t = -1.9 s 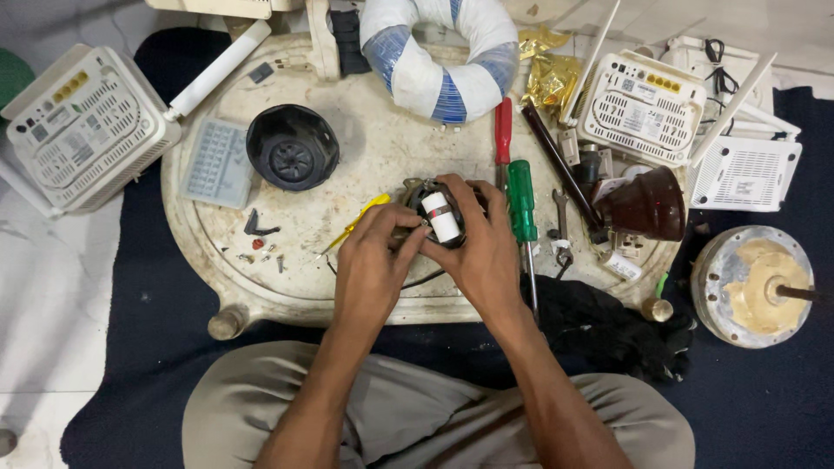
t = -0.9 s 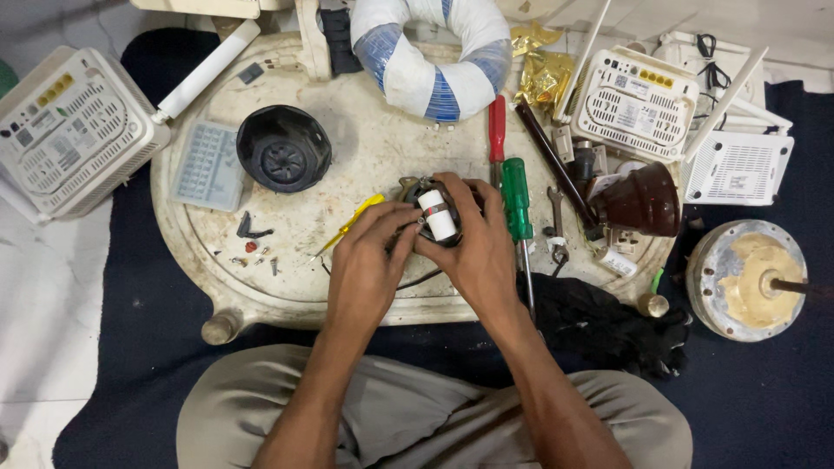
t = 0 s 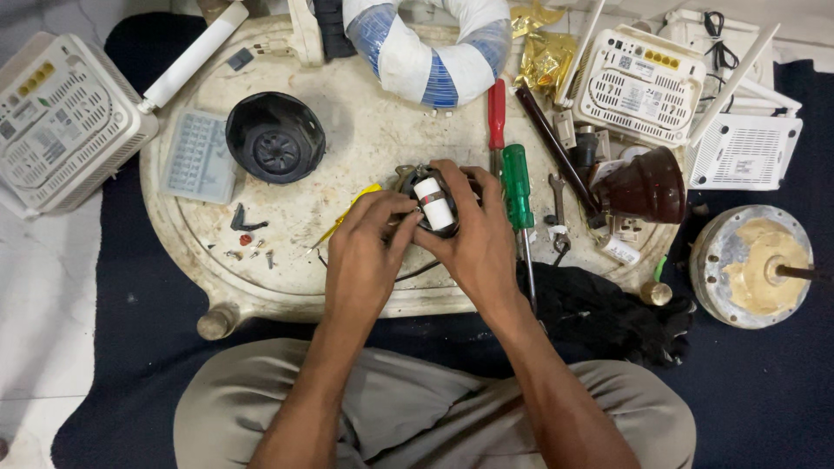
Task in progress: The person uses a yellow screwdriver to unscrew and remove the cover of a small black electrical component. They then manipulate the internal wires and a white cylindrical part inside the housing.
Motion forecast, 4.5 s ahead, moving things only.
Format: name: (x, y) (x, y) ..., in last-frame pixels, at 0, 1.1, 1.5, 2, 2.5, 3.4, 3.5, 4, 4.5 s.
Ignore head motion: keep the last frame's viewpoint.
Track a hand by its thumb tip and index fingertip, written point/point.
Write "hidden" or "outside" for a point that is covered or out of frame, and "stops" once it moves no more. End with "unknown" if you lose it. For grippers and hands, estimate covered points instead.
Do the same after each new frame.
left hand: (417, 217)/(408, 201) (416, 218)/(408, 202) (414, 218)/(405, 203) (417, 214)/(409, 195) (416, 217)/(410, 203) (414, 217)/(410, 200) (415, 216)/(409, 202) (415, 216)/(413, 197) (399, 210)/(392, 201)

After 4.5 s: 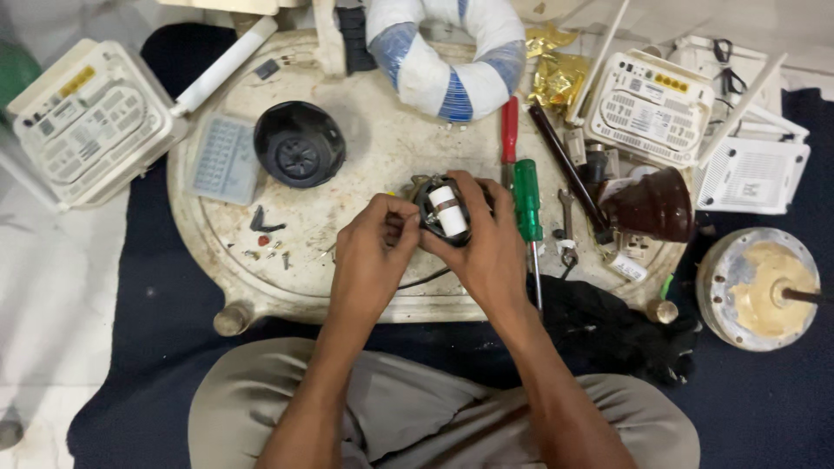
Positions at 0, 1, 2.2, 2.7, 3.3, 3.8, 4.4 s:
left hand: (416, 218)/(409, 208) (377, 264)/(378, 267) (421, 240)/(400, 199) (427, 242)/(419, 220) (427, 249)/(424, 235) (429, 249)/(426, 235) (422, 244)/(411, 228)
right hand: (421, 235)/(456, 174) (418, 236)/(458, 172) (429, 267)/(445, 186) (444, 249)/(455, 200) (433, 263)/(447, 190) (429, 257)/(462, 184) (430, 254)/(466, 195)

